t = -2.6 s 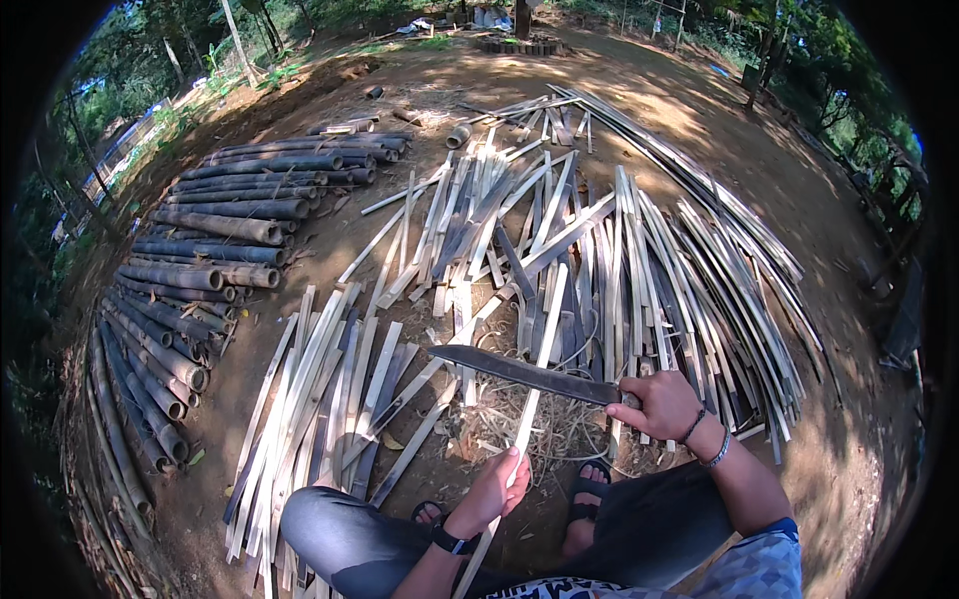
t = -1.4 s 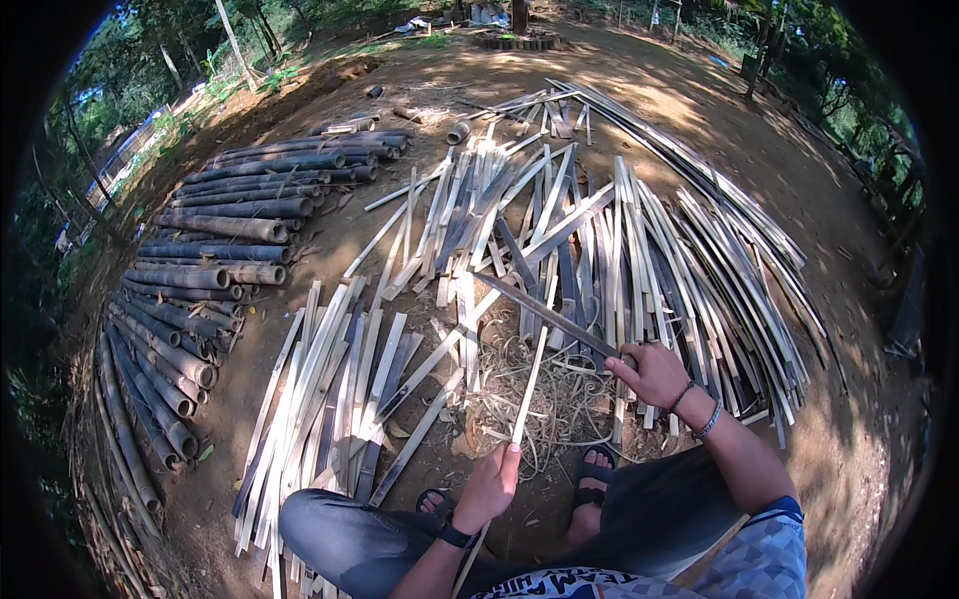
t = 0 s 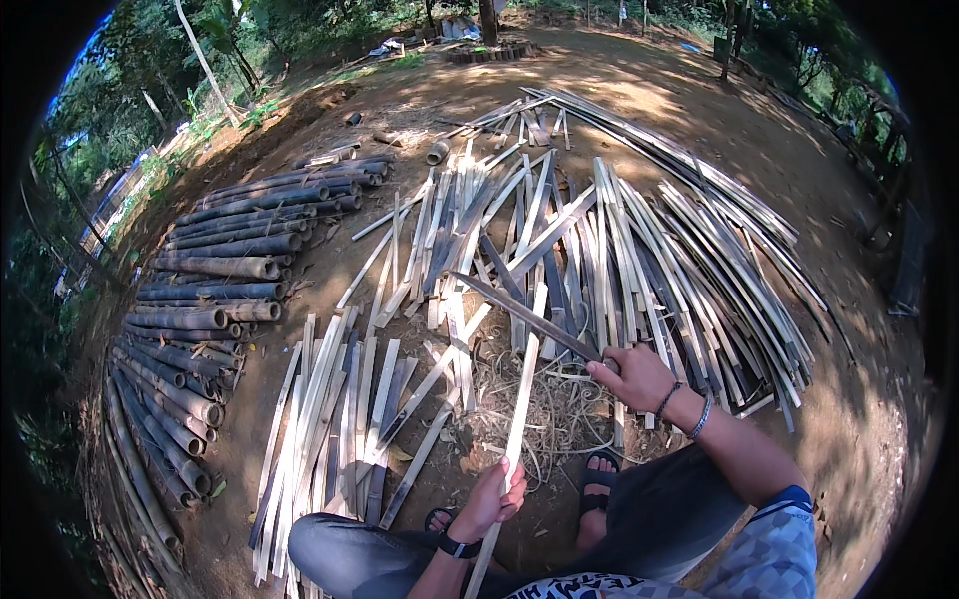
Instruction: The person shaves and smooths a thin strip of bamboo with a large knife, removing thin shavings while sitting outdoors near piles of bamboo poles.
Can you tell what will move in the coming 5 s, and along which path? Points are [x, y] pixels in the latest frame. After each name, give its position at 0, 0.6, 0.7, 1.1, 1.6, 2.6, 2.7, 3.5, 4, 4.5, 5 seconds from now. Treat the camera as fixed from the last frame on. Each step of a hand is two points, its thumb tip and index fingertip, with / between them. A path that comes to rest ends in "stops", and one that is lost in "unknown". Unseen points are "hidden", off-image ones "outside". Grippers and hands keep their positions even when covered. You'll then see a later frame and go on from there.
large dark-bladed knife: [536, 322] [506, 369] [515, 343] [493, 395] [500, 318] [571, 211] [571, 220] [487, 410] [515, 410] [523, 413] [538, 388]
long pale bamboo strip: [515, 437] [495, 428] [498, 431] [489, 436] [495, 451] [433, 463] [418, 462] [300, 381] [341, 313] [352, 316] [353, 327]
left hand: [503, 455]/[514, 483] [483, 444]/[497, 472] [484, 445]/[497, 473] [477, 441]/[493, 468] [506, 432]/[516, 443] [375, 536]/[357, 492] [356, 543]/[341, 494] [255, 374]/[314, 386] [297, 305]/[362, 325] [317, 319]/[387, 336] [322, 327]/[396, 344]
right hand: [587, 378]/[610, 380] [570, 404]/[595, 396] [570, 401]/[596, 397] [563, 423]/[592, 414] [501, 390]/[511, 398] [527, 280]/[534, 289] [525, 291]/[532, 301] [513, 466]/[510, 484] [529, 455]/[514, 476] [535, 452]/[519, 474] [548, 446]/[528, 470]

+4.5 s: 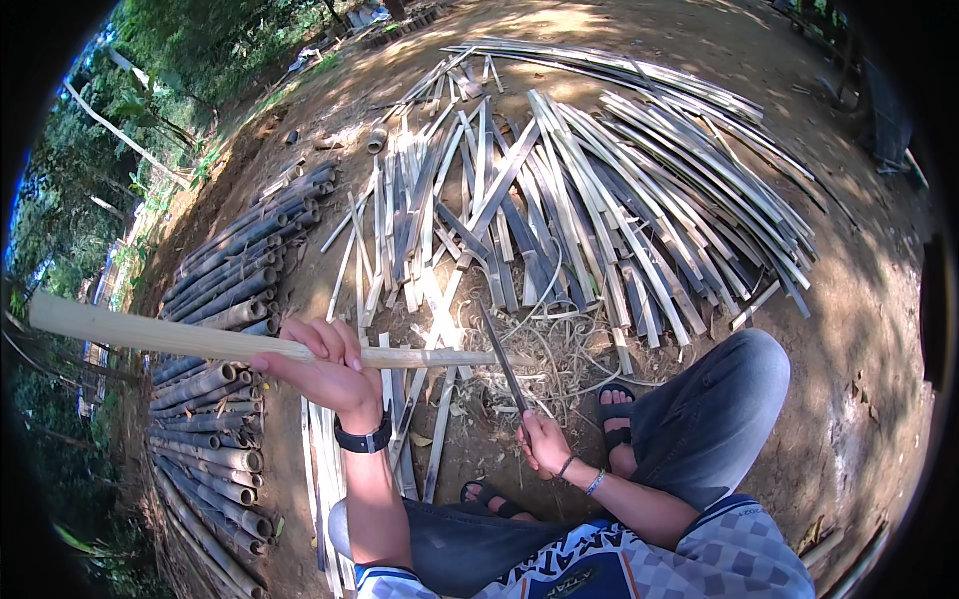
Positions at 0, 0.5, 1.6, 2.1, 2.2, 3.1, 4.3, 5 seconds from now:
large dark-bladed knife: [506, 371] [511, 344] [522, 330] [471, 348] [490, 339] [497, 369] [500, 376] [534, 322]
long pale bamboo strip: [273, 349] [276, 358] [263, 370] [256, 347] [263, 340] [280, 349] [295, 338] [305, 340]
left hand: [243, 364]/[312, 353] [249, 369]/[321, 358] [216, 389]/[291, 380] [231, 363]/[301, 351] [236, 357]/[307, 347] [242, 363]/[315, 352] [256, 349]/[333, 346] [265, 352]/[343, 344]
right hand: [530, 407]/[521, 433] [538, 399]/[526, 428] [548, 395]/[534, 422] [508, 412]/[505, 436] [511, 411]/[508, 435] [515, 407]/[509, 435] [522, 406]/[514, 435] [542, 389]/[523, 419]

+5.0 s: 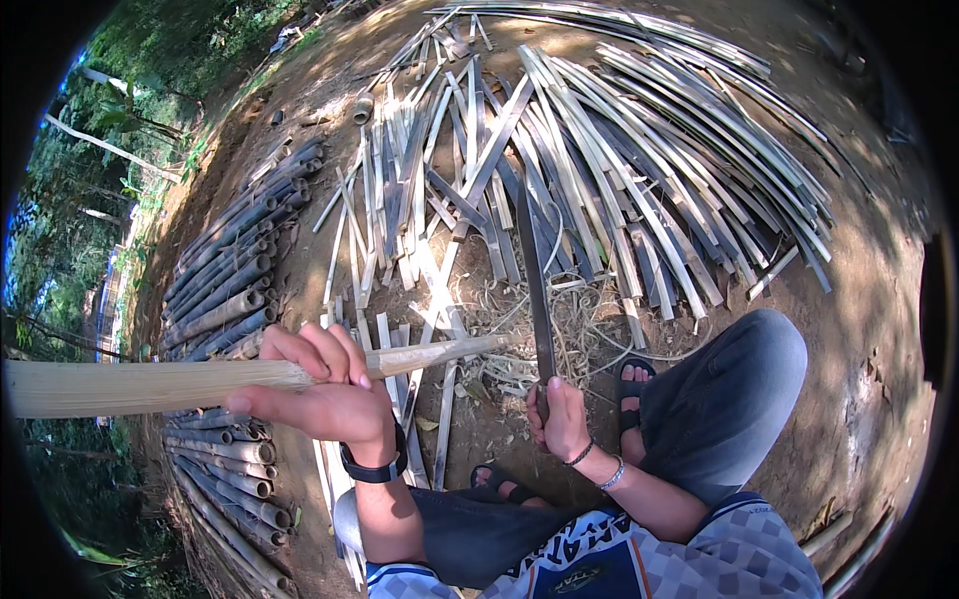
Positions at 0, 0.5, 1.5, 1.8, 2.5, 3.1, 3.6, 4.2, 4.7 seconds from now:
large dark-bladed knife: [538, 304] [511, 343] [492, 326] [507, 325] [511, 362] [521, 316] [540, 310] [521, 350] [507, 366]
long pale bamboo strip: [262, 376] [247, 421] [255, 433] [263, 437] [283, 403] [289, 391] [301, 369] [287, 388] [277, 397]
left hand: [218, 401]/[309, 371] [187, 444]/[261, 416] [215, 462]/[264, 417] [221, 465]/[276, 418] [246, 430]/[317, 379] [236, 416]/[307, 371] [254, 396]/[330, 349] [237, 410]/[305, 365] [239, 415]/[310, 373]
right hand: [549, 379]/[529, 411] [538, 396]/[527, 422] [520, 396]/[509, 425] [536, 382]/[518, 414] [528, 404]/[520, 435] [544, 383]/[525, 418] [547, 386]/[529, 420] [539, 397]/[526, 430] [533, 415]/[521, 445]

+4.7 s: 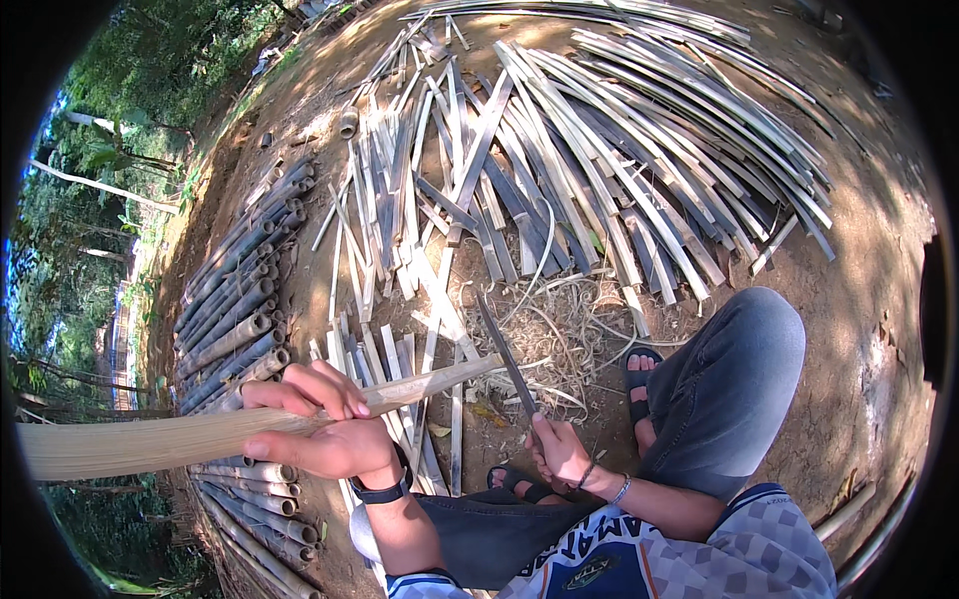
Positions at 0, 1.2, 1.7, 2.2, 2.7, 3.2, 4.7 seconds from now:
large dark-bladed knife: [511, 367] [558, 330] [529, 364] [522, 386] [516, 374] [549, 393] [511, 343]
long pale bamboo strip: [273, 424] [262, 386] [255, 366] [246, 369] [237, 331] [271, 270] [279, 475]
left hand: [238, 444]/[303, 398] [238, 411]/[311, 369] [236, 396]/[310, 355] [233, 391]/[304, 357] [249, 357]/[315, 330] [273, 285]/[319, 272] [202, 488]/[231, 490]
right hand: [540, 414]/[531, 444] [568, 418]/[547, 441] [556, 421]/[544, 446] [552, 427]/[544, 455] [553, 424]/[548, 450] [571, 417]/[562, 445] [535, 404]/[545, 417]

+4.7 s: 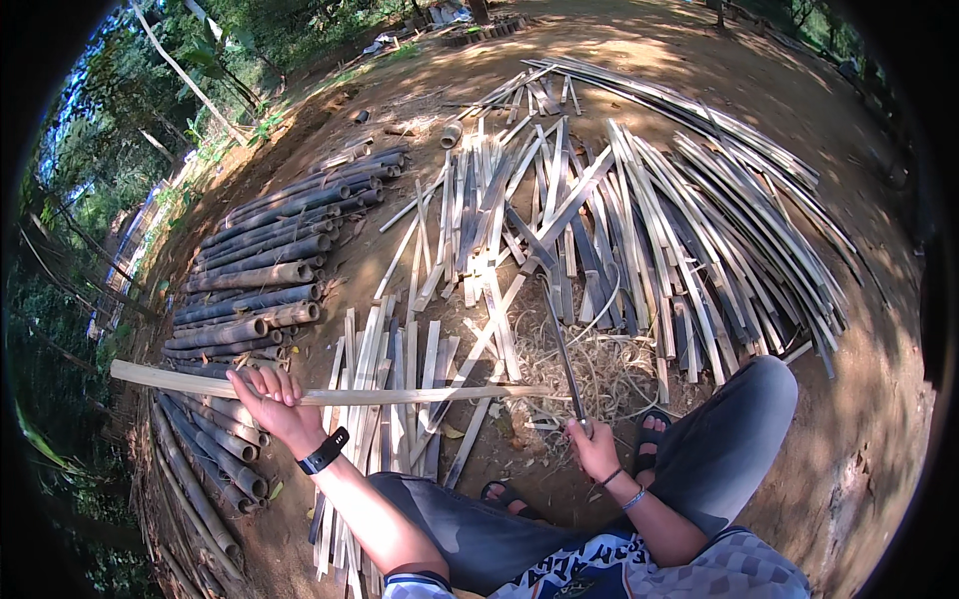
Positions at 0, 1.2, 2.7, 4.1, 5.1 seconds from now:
large dark-bladed knife: [566, 364] [556, 364] [605, 327] [591, 352] [568, 379]
long pale bamboo strip: [322, 397] [393, 340] [428, 342] [485, 321] [447, 357]
left hand: [225, 375]/[260, 391] [352, 361]/[422, 344] [357, 349]/[427, 337] [424, 324]/[486, 318] [377, 376]/[445, 349]
right hand: [570, 422]/[571, 438] [573, 403]/[555, 432] [607, 393]/[581, 423] [598, 414]/[576, 442] [580, 417]/[564, 449]

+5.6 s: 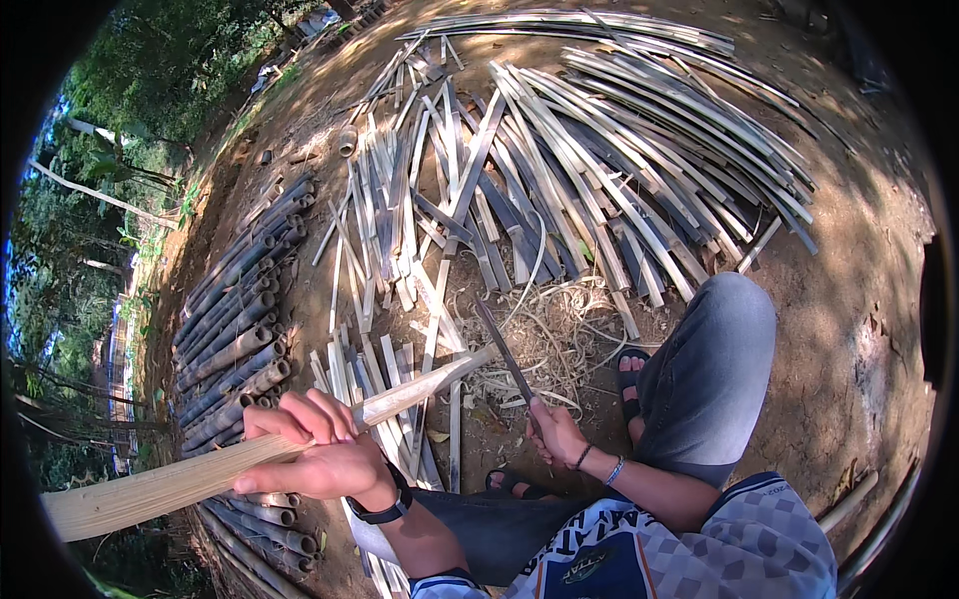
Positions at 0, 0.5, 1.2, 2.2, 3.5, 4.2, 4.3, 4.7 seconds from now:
large dark-bladed knife: [509, 361] [516, 331] [510, 330] [521, 354] [501, 365] [495, 324] [500, 333] [502, 321]
left hand: [228, 485]/[291, 432] [230, 476]/[298, 423] [227, 475]/[294, 425] [229, 463]/[298, 412] [216, 472]/[274, 434] [216, 474]/[272, 438] [218, 473]/[274, 432] [220, 470]/[277, 429]
right hand: [535, 399]/[533, 435] [544, 381]/[534, 417] [538, 396]/[528, 429] [537, 398]/[533, 431] [523, 404]/[525, 437] [528, 387]/[522, 418] [528, 400]/[523, 422] [531, 390]/[523, 419]

